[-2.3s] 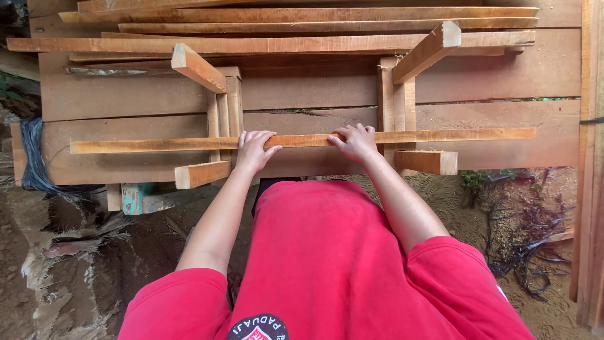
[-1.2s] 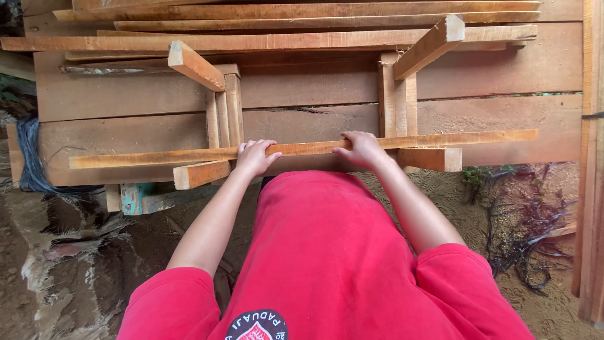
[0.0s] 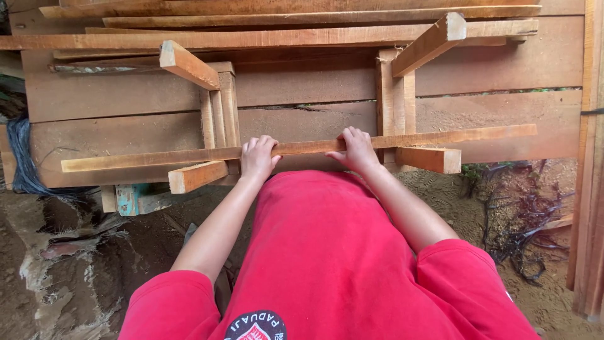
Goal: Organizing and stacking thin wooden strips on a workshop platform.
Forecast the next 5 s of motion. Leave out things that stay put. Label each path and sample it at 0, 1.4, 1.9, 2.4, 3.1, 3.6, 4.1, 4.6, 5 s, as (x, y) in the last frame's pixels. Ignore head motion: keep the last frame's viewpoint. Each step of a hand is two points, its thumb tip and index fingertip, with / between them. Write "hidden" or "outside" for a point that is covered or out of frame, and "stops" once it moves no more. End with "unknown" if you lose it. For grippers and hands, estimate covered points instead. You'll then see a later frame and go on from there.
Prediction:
long reddish wooden strip: (272, 39) (272, 39) (272, 39) (279, 43) (308, 54) (302, 77) (300, 98) (302, 119) (302, 133)
left hand: (279, 159)/(276, 145) (287, 154)/(277, 144) (282, 114)/(276, 112) (258, 59)/(256, 40) (263, 78)/(258, 55) (271, 94)/(268, 72) (278, 113)/(276, 94) (279, 126)/(276, 116) (278, 138)/(275, 128)
right hand: (330, 158)/(340, 139) (328, 152)/(336, 139) (332, 107)/(337, 100) (330, 55)/(329, 32) (372, 67)/(374, 39) (357, 88)/(357, 62) (348, 105)/(348, 87) (341, 117)/(344, 109) (341, 132)/(343, 123)

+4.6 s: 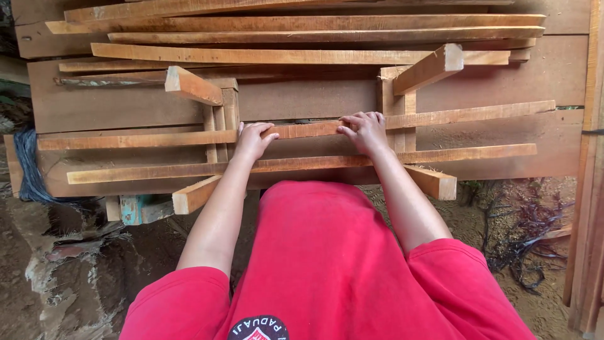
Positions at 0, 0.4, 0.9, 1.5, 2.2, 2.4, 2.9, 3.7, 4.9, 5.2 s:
long reddish wooden strip: (300, 130) (300, 145) (297, 144) (299, 143) (298, 145) (299, 141) (301, 140) (292, 142) (290, 147) (298, 149)
left hand: (277, 136)/(274, 126) (276, 149)/(273, 139) (278, 164)/(271, 139) (278, 162)/(272, 140) (281, 161)/(274, 141) (280, 161)/(273, 139) (281, 163)/(272, 134) (280, 164)/(271, 136) (281, 166)/(271, 145) (278, 163)/(278, 144)
right hand: (338, 129)/(341, 121) (338, 144)/(340, 135) (332, 144)/(337, 135) (319, 144)/(325, 136) (315, 148)/(328, 139) (315, 148)/(322, 132) (315, 144)/(321, 131) (297, 145)/(309, 136) (297, 152)/(304, 138) (306, 157)/(312, 142)

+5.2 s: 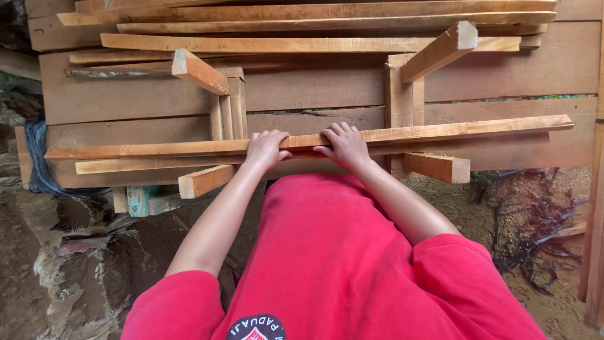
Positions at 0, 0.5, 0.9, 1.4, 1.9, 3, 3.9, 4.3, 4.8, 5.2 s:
long reddish wooden strip: (308, 141) (308, 149) (307, 149) (309, 148) (309, 147) (308, 149) (310, 150) (310, 150) (311, 156) (313, 155)
left hand: (288, 156)/(288, 136) (291, 160)/(291, 143) (286, 162)/(285, 144) (290, 162)/(287, 140) (286, 160)/(286, 147) (283, 160)/(283, 144) (290, 161)/(291, 145) (286, 162)/(286, 145) (298, 152)/(286, 154) (292, 71)/(279, 50)
right hand: (317, 148)/(323, 133) (325, 158)/(327, 139) (332, 159)/(331, 142) (331, 159)/(334, 138) (330, 154)/(334, 145) (332, 159)/(334, 143) (338, 159)/(337, 144) (333, 160)/(334, 144) (323, 153)/(331, 147) (332, 64)/(347, 43)

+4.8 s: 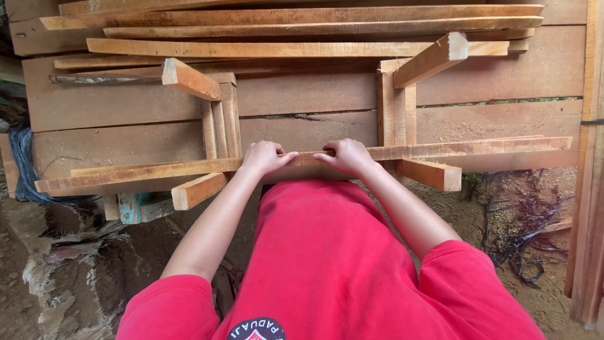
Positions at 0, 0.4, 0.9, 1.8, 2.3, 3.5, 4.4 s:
brown tapered wooden strip: (324, 28) (324, 28) (322, 26) (321, 3) (313, 76) (318, 111) (321, 144)
left hand: (293, 156)/(282, 158) (287, 74)/(273, 53) (272, 43)/(256, 39) (264, 20)/outside (280, 89)/(279, 73) (296, 121)/(292, 111) (301, 153)/(288, 144)
right hand: (319, 157)/(327, 151) (327, 68)/(341, 46) (328, 34)/(341, 31) (335, 9)/outside (337, 89)/(340, 67) (321, 113)/(327, 105) (320, 153)/(330, 141)

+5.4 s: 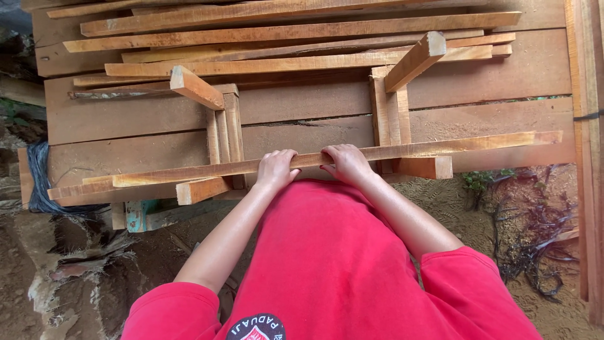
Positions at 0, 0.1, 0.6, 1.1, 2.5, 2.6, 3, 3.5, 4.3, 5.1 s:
golden wooden strip with dark marks: (297, 8) (297, 8) (297, 8) (297, 8) (297, 8) (297, 8) (297, 8) (297, 8) (304, 6) (304, 53)
left hand: (294, 172)/(294, 155) (295, 171)/(295, 156) (301, 175)/(297, 158) (303, 174)/(298, 155) (307, 171)/(294, 166) (311, 166)/(295, 164) (315, 166)/(296, 162) (321, 126)/(304, 141) (268, 32)/(257, 18) (265, 72)/(259, 69)
right hand: (325, 168)/(325, 152) (326, 169)/(325, 153) (326, 171)/(329, 160) (324, 170)/(324, 157) (317, 171)/(329, 157) (316, 167)/(328, 158) (310, 153)/(332, 160) (301, 105)/(313, 122) (331, 23)/(334, 5) (340, 68)/(357, 68)

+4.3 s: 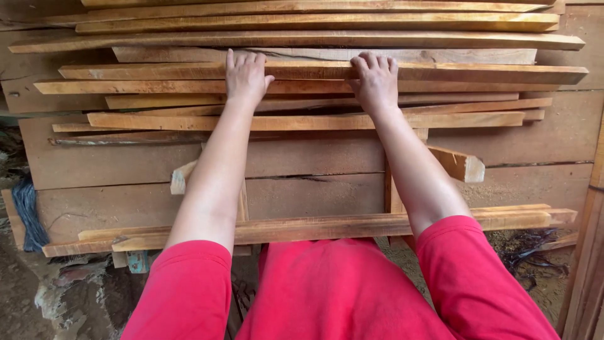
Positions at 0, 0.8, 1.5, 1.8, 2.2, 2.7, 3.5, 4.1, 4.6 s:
golden wooden strip with dark marks: (319, 70) (328, 247) (312, 180) (325, 174) (325, 176) (325, 209) (324, 219) (325, 216) (326, 213)
left hand: (272, 77)/(259, 58) (280, 232)/(272, 210) (286, 183)/(285, 165) (293, 179)/(291, 163) (318, 204)/(310, 191) (319, 239)/(317, 221) (314, 236)/(315, 221) stops
right hand: (349, 80)/(354, 60) (364, 237)/(380, 213) (344, 184)/(346, 165) (343, 181)/(344, 163) (318, 170)/(326, 166) (321, 206)/(326, 204) (320, 222)/(334, 215) (322, 222)/(329, 210) (322, 218)/(329, 208)

